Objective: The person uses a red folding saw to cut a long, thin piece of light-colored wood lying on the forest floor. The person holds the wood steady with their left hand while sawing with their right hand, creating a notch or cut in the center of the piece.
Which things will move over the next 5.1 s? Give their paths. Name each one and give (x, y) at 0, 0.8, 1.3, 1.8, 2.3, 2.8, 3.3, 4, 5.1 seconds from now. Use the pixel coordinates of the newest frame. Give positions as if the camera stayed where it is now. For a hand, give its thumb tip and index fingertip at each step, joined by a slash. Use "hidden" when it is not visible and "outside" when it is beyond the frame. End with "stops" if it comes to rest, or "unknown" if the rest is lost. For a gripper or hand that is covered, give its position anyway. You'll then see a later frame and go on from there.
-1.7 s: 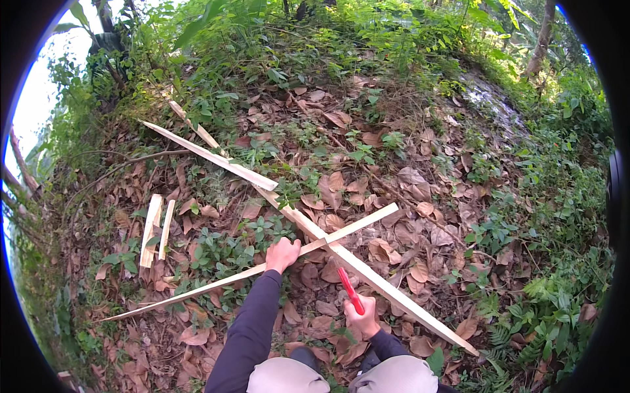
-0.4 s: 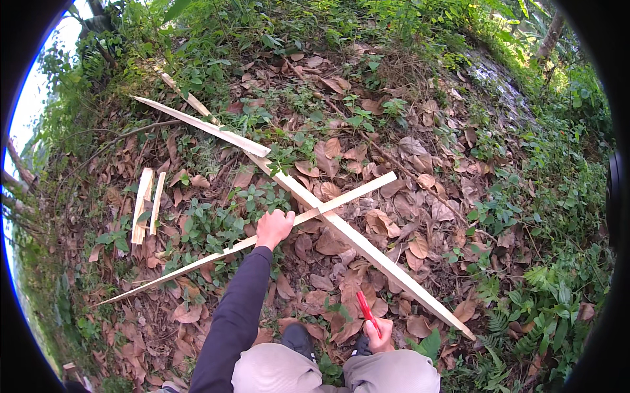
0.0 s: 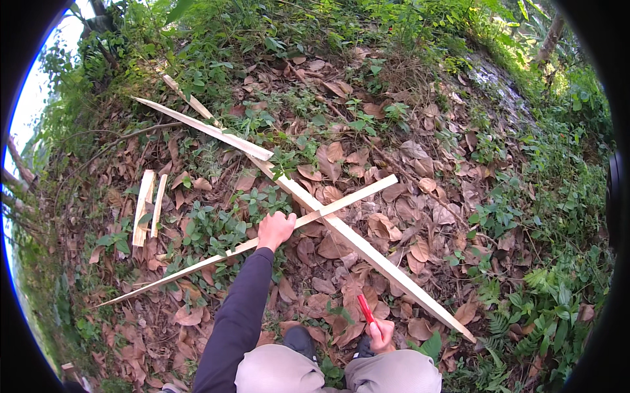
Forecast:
red folding saw: (363, 306) (333, 248) (334, 247) (341, 261) (349, 275) (343, 263) (346, 266) (349, 280) (337, 248)
left hand: (290, 214)/(282, 223) (287, 212)/(279, 221) (288, 211)/(280, 221) (299, 214)/(289, 228) (298, 214)/(290, 229) (296, 215)/(288, 231) (298, 215)/(290, 230) (297, 215)/(290, 230) (298, 220)/(292, 236)
right hand: (368, 319)/(368, 325) (340, 265)/(341, 275) (342, 264)/(342, 276) (350, 280)/(348, 290) (357, 293)/(354, 300) (352, 283)/(349, 291) (353, 287)/(352, 295) (355, 297)/(354, 302) (346, 267)/(345, 281)

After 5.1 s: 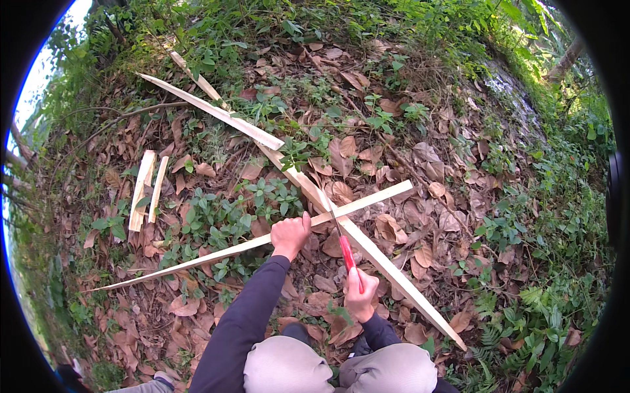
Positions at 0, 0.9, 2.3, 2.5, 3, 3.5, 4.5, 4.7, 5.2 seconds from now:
red folding saw: (345, 249) (349, 255) (361, 292) (342, 268) (359, 285) (356, 289) (372, 335) (376, 344) (339, 248)
long thin wood strip: (258, 242) (257, 241) (258, 238) (256, 240) (258, 239) (257, 235) (248, 232) stops
left hand: (306, 214)/(298, 229) (306, 215)/(298, 229) (308, 213)/(299, 227) (305, 213)/(296, 227) (306, 211)/(298, 227) (305, 208)/(295, 222) (296, 202)/(284, 215) stops
right hand: (354, 269)/(350, 283) (355, 275)/(354, 286) (366, 311)/(365, 317) (343, 291)/(344, 302) (363, 308)/(364, 314) (359, 312)/(361, 319) (378, 361)/(383, 365) (383, 370)/(388, 373) (341, 277)/(345, 284)

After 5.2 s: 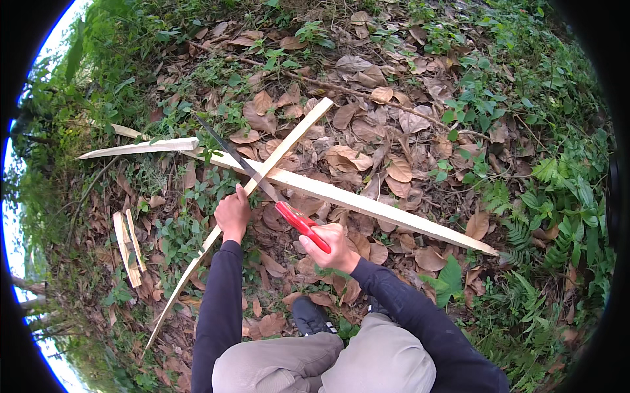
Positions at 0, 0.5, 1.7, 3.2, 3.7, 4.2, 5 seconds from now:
red folding saw: (286, 210) (277, 202) (283, 197) (340, 246) (345, 248) (309, 219) (317, 219)
left hand: (239, 185)/(240, 201) (241, 185)/(242, 202) (245, 186)/(247, 202) (249, 189)/(252, 206) (246, 186)/(249, 204) (245, 185)/(248, 202) (255, 185)/(252, 204)
right hand: (303, 239)/(312, 244) (293, 226)/(300, 232) (299, 219)/(305, 228) (349, 269)/(359, 274) (355, 271)/(362, 274) (326, 243)/(332, 249) (331, 239)/(334, 246)

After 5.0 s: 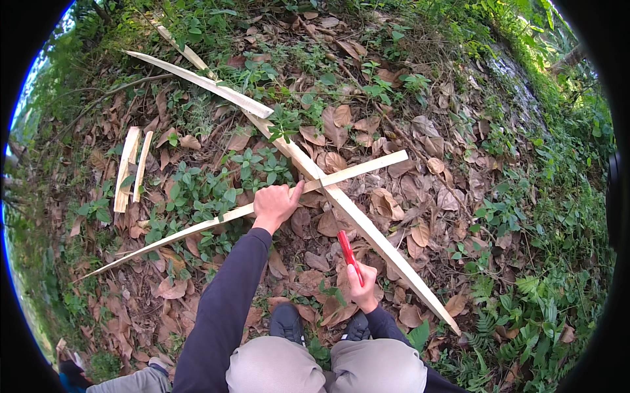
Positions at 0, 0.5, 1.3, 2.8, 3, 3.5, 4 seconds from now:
red folding saw: (345, 243) (349, 232) (346, 234) (344, 237) (329, 202) (333, 217) (344, 233)
left hand: (300, 184)/(284, 198) (313, 189)/(293, 186) (301, 195)/(287, 193) (303, 198)/(290, 195) stops
right hand: (350, 266)/(347, 272) (347, 265)/(349, 274) (346, 262)/(348, 268) (343, 260)/(345, 266) (333, 232)/(337, 239) (334, 246)/(339, 252) (344, 259)/(345, 264)

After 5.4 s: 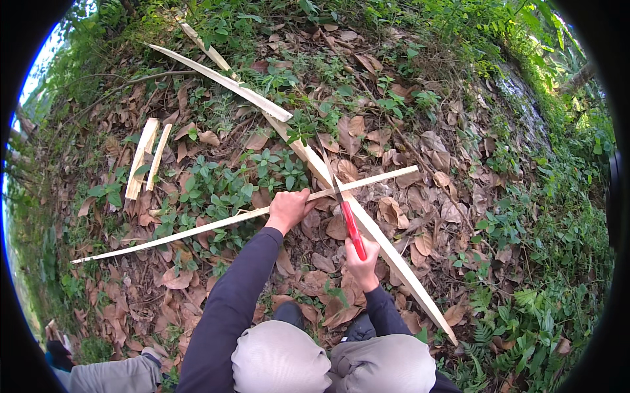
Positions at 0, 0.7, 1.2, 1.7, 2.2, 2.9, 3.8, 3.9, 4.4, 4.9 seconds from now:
red folding saw: (348, 214) (348, 245) (358, 247) (353, 248) (348, 226) (346, 226) (349, 216) (357, 241) (356, 241) (357, 251)
right hand: (349, 240)/(352, 250) (348, 272)/(349, 273) (356, 269)/(357, 274) (352, 272)/(350, 276) (349, 254)/(349, 258) (347, 255)/(346, 259) (351, 247)/(353, 254) (357, 267)/(358, 274) (355, 271)/(356, 275) (357, 277)/(356, 280)

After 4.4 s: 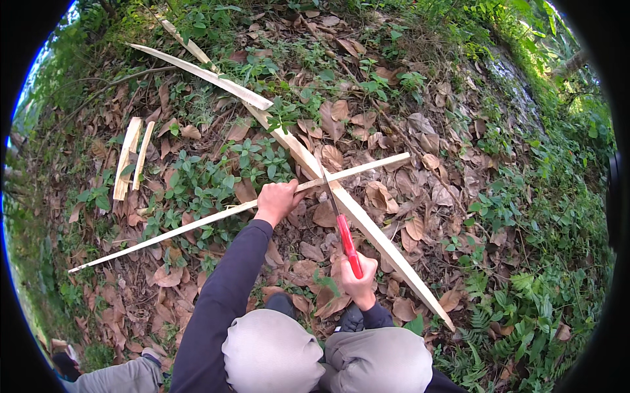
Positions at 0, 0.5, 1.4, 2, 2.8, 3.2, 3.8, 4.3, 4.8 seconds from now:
red folding saw: (344, 228) (345, 239) (343, 224) (347, 225) (339, 217) (340, 217) (348, 241) (336, 206) (342, 200)
right hand: (344, 259)/(345, 263) (346, 266)/(345, 268) (344, 253)/(345, 260) (344, 254)/(347, 263) (339, 248)/(343, 256) (340, 247)/(344, 254) (346, 269)/(351, 273) (335, 237)/(342, 247) (341, 228)/(348, 242)

